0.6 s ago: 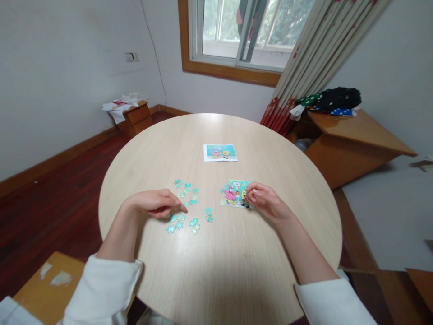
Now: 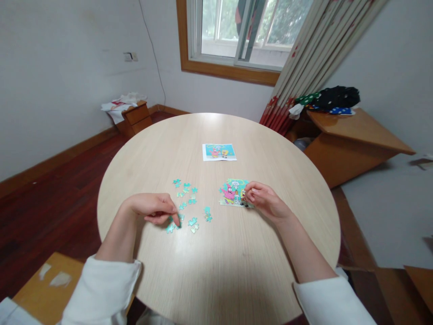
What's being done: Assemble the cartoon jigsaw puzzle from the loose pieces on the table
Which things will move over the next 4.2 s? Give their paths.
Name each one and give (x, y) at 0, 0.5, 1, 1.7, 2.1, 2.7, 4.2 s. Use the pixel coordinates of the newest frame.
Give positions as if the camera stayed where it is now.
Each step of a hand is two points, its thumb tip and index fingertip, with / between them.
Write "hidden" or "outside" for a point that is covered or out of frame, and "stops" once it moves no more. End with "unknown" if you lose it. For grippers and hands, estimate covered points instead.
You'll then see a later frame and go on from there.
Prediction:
left hand: (179, 211)/(177, 228) (179, 203)/(178, 210) (168, 186)/(163, 186) (179, 190)/(175, 190) (192, 195)/(191, 195) (195, 197)/(193, 196) (174, 181)/(178, 180)

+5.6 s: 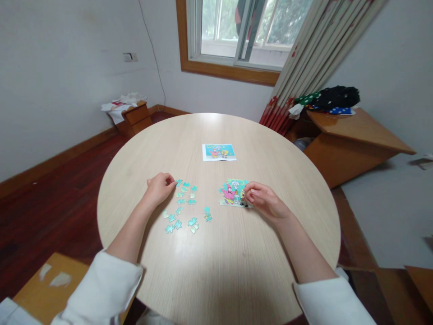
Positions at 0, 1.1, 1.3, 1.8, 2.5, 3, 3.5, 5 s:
left hand: (175, 182)/(173, 186) (176, 183)/(179, 184) (173, 181)/(177, 182) (181, 189)/(180, 193) (192, 195)/(192, 198) (188, 191)/(192, 193) (187, 189)/(190, 190) (184, 185)/(186, 187)
right hand: (250, 191)/(245, 193) (251, 191)/(245, 193) (251, 191)/(245, 193) (250, 192)/(245, 193) (241, 189)/(242, 193) (209, 217)/(206, 217) (206, 216)/(205, 214) (187, 232)/(181, 226)

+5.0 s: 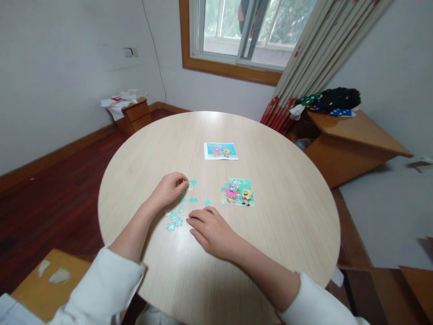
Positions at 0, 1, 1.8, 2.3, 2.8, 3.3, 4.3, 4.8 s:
turquoise puzzle piece: (194, 200) (194, 200) (194, 200) (194, 200) (192, 202) (192, 203) (208, 192) (210, 190)
left hand: (186, 183)/(188, 185) (168, 170)/(170, 173) stops
right hand: (189, 231)/(183, 224) (184, 236)/(178, 216) (184, 239)/(178, 223) (186, 234)/(180, 216) (190, 225)/(189, 208) (192, 224)/(188, 208) (206, 207)/(204, 196) (223, 194)/(216, 184)

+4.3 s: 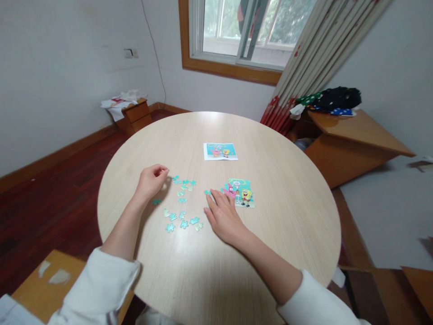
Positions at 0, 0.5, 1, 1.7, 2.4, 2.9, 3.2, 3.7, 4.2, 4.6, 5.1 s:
left hand: (169, 171)/(169, 173) (168, 171)/(168, 172) (166, 170)/(167, 170) (163, 168)/(163, 168) (162, 168)/(163, 169) (162, 168)/(163, 169) (163, 168)/(163, 169) (163, 168)/(163, 168) (163, 168)/(163, 169) (171, 180)/(164, 187) (173, 183)/(167, 189)
right hand: (205, 208)/(204, 197) (222, 195)/(216, 185) (219, 198)/(213, 190) (215, 205)/(208, 207) (212, 212)/(211, 213) (211, 215)/(215, 217) (211, 215)/(215, 217) stops

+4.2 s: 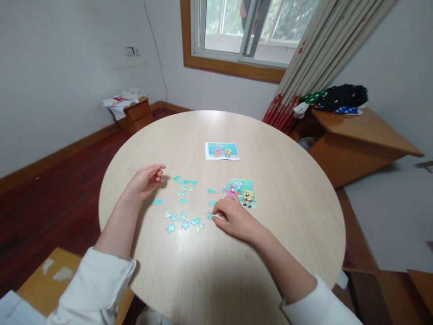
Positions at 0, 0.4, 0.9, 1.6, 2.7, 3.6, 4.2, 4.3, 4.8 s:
left hand: (164, 167)/(164, 168) (172, 180)/(165, 187) (174, 183)/(168, 189) (184, 205)/(183, 201) (171, 178)/(172, 177) (174, 181)/(177, 177) (174, 181)/(177, 179) (177, 183)/(179, 180) (177, 184)/(179, 184)

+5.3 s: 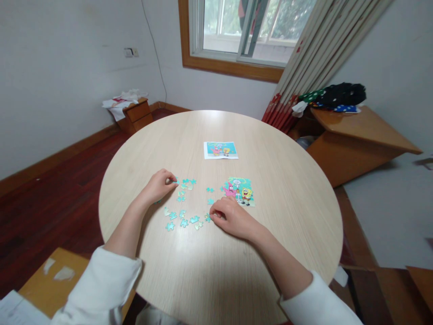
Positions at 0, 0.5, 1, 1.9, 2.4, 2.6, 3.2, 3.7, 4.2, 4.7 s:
left hand: (177, 183)/(176, 183) (178, 184)/(174, 185) (177, 183)/(173, 185) (179, 192)/(185, 199) (178, 194)/(183, 198) (177, 192)/(183, 197) (176, 190)/(186, 189) (180, 188)/(185, 183) (187, 190)/(195, 189) (166, 193)/(164, 207)
right hand: (214, 215)/(211, 220) (216, 209)/(213, 214) (219, 208)/(210, 207) stops

